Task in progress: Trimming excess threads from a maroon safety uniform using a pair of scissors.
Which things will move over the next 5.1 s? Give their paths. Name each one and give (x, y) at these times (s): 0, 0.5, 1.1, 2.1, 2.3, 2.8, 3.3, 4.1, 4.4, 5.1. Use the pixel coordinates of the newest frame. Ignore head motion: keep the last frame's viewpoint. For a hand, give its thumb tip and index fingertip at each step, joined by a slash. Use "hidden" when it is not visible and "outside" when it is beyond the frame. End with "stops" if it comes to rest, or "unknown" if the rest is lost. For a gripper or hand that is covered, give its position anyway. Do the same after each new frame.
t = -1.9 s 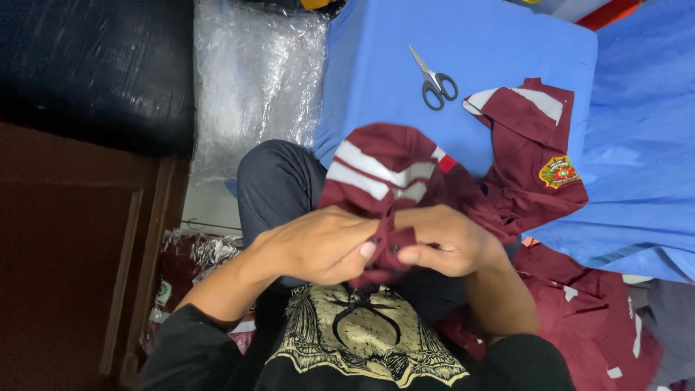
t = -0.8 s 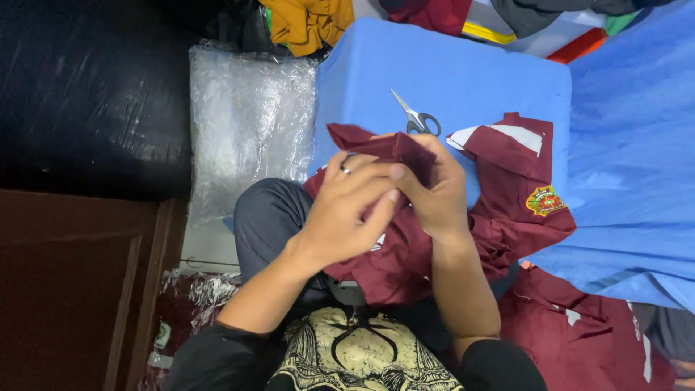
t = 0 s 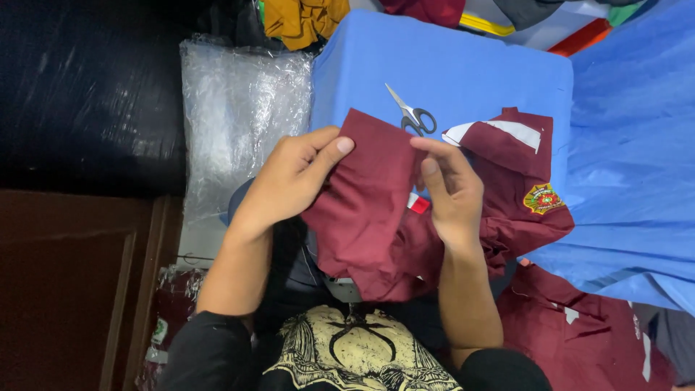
maroon safety uniform shirt: (410, 234) (393, 248) (382, 258) (379, 264) (385, 251) (383, 247) (372, 253) (367, 255) (367, 256) (363, 261)
left hand: (342, 141)/(341, 170) (326, 133)/(348, 133) (300, 130)/(319, 125) (372, 237)/(378, 179) (368, 208)/(377, 181) (360, 206)/(368, 203) (359, 207)/(371, 198) (364, 202)/(374, 196) (364, 203)/(377, 196) (361, 197)/(370, 193)
right hand: (427, 158)/(417, 140) (408, 203)/(402, 189) (410, 185)/(396, 175) (394, 210)/(387, 175) (406, 199)/(433, 187) (392, 198)/(411, 202) (378, 206)/(389, 204) (384, 195)/(389, 200) (388, 197)/(392, 204) (369, 203)/(383, 204)

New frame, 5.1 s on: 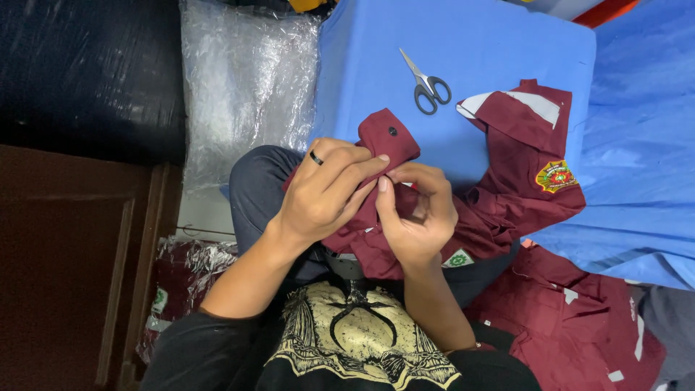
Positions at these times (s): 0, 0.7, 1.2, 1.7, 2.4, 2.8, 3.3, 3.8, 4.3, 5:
maroon safety uniform shirt: (376, 234) (379, 228) (377, 231) (381, 233) (379, 231) (378, 230) (399, 215) (379, 231) (380, 233) (400, 217)
left hand: (377, 167)/(387, 163) (375, 170)/(386, 166) (376, 169)/(385, 164) (377, 171)/(385, 164) (375, 170)/(384, 166) (370, 171)/(380, 163) (365, 166)/(373, 159) (368, 173)/(380, 169) (372, 176)/(382, 170) (357, 158)/(367, 152)
right hand: (383, 175)/(398, 176) (399, 166)/(400, 174) (391, 171)/(402, 172) (398, 170)/(398, 178) (394, 169)/(393, 175) (399, 178)/(402, 186) (433, 195)/(439, 201) (390, 174)/(393, 177) (397, 173)/(395, 182) (432, 214)/(442, 220)

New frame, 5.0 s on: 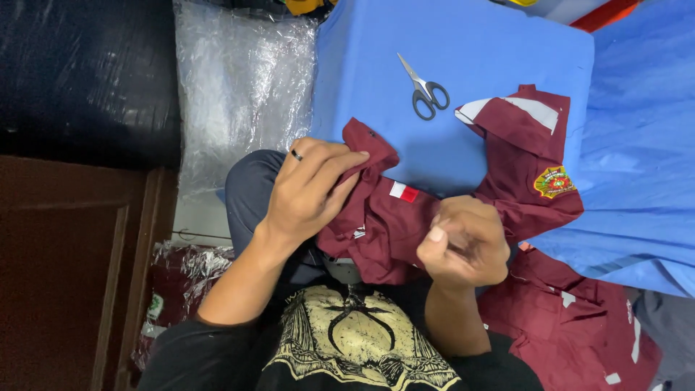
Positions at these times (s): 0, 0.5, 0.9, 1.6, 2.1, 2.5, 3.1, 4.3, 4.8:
maroon safety uniform shirt: (400, 223) (381, 241) (376, 248) (390, 226) (423, 222) (422, 222) (417, 227) stops
black-handled scissors: (421, 87) (421, 87) (421, 87) (421, 87) (425, 86) (436, 111) (441, 194) (433, 195) (435, 202)
left hand: (356, 163)/(365, 157) (368, 182)/(380, 175) (374, 182)/(374, 183) (364, 173)/(376, 167) (369, 176)/(384, 174) (370, 185)/(384, 181) (373, 182)/(371, 179) (373, 191)/(378, 186) (371, 190)/(379, 184)
right hand: (432, 219)/(442, 225) (386, 184)/(377, 195) (377, 208)/(371, 217) (401, 203)/(403, 221) (434, 109)/(444, 103) (447, 128)/(455, 115) (446, 200)/(467, 190) (445, 187)/(459, 191) (445, 191)/(461, 197)

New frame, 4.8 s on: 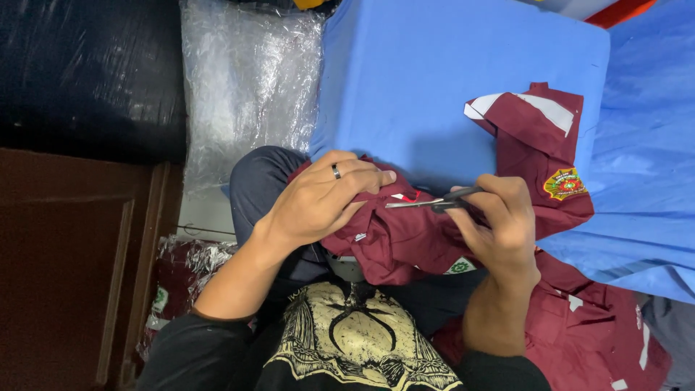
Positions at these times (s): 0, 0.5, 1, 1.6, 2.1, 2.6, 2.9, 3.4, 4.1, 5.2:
maroon safety uniform shirt: (418, 230) (418, 231) (417, 231) (422, 228) (420, 226) (382, 231) (385, 227) (374, 241) (411, 204) (379, 246)
black-handled scissors: (440, 202) (437, 196) (435, 195) (454, 159) (447, 85) stops
left hand: (374, 189)/(383, 183) (379, 189)/(380, 187) (380, 189)/(384, 186) (376, 185)/(376, 184) (362, 174)/(358, 176) (359, 163)/(347, 158) (364, 163)/(349, 155) (361, 152)/(344, 147) (357, 146)/(338, 146) (354, 141)/(333, 142)
right hand: (451, 191)/(467, 198) (453, 185)/(464, 192) (448, 188)/(463, 193) (451, 161)/(473, 160) (455, 104)/(463, 96) (368, 179)/(386, 166) (386, 176)/(385, 174) (369, 215)/(371, 209) (364, 239)/(365, 240) (370, 208)/(379, 190)

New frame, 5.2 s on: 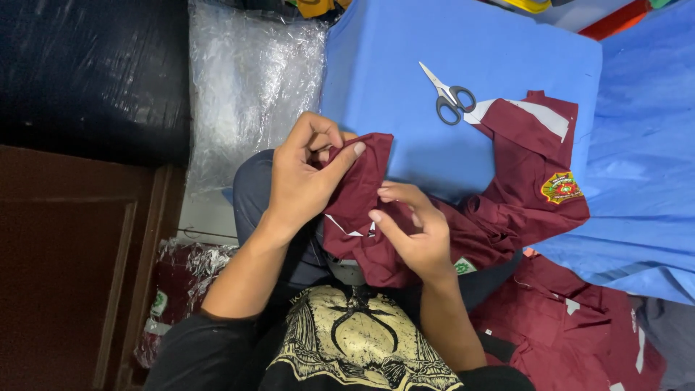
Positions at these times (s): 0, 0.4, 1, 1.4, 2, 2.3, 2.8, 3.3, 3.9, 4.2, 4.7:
maroon safety uniform shirt: (380, 248) (382, 244) (392, 212) (397, 228) (408, 217) (421, 233) (435, 236) (430, 213) (434, 213) (410, 233) (428, 230)
left hand: (356, 145)/(337, 146) (357, 143)/(337, 140) (349, 133)/(325, 130) (357, 142)/(337, 137) (373, 229)/(405, 168) (381, 151)/(412, 188) (409, 247)/(428, 247) (389, 193)/(388, 124) (398, 204)/(383, 150) (413, 205)/(407, 151) (404, 213)/(419, 164)
right hand: (371, 211)/(380, 193) (367, 207)/(375, 189) (384, 254)/(384, 256) (404, 194)/(389, 187) (424, 223)/(417, 202) (447, 231)/(442, 223) (489, 217)/(479, 219) (462, 214)/(484, 220) (466, 198)/(479, 200) (418, 215)/(431, 195) (453, 192)/(456, 193)

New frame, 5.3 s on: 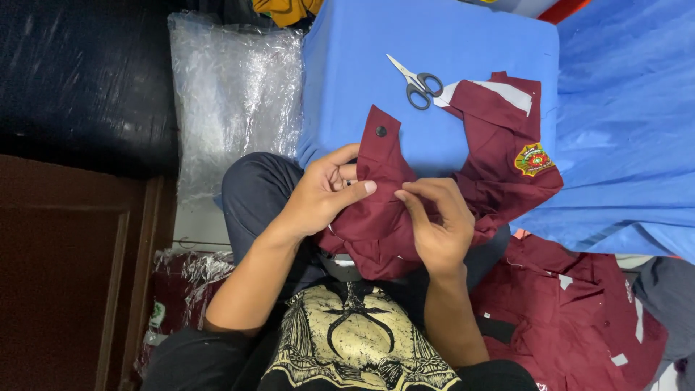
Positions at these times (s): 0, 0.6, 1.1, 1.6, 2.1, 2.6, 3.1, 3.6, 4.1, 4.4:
maroon safety uniform shirt: (396, 219) (379, 229) (389, 232) (379, 236) (397, 232) (403, 229) (398, 229) (382, 236) (374, 238) (376, 237)
left hand: (377, 189)/(385, 148) (377, 190)/(385, 155) (377, 201)/(382, 197) (375, 194)/(389, 193) (392, 218)/(394, 205) (384, 206)/(389, 192) (376, 195)/(384, 196) (380, 205)/(377, 209) (370, 197)/(367, 196) (368, 199)/(372, 192)
right hand: (399, 186)/(404, 184) (385, 211)/(383, 207) (394, 188)/(395, 186) (389, 214)/(385, 217) (407, 194)/(404, 180) (415, 190)/(429, 201) (415, 196)/(432, 206) (389, 204)/(387, 194) (375, 208)/(379, 203) (379, 204)/(380, 204)

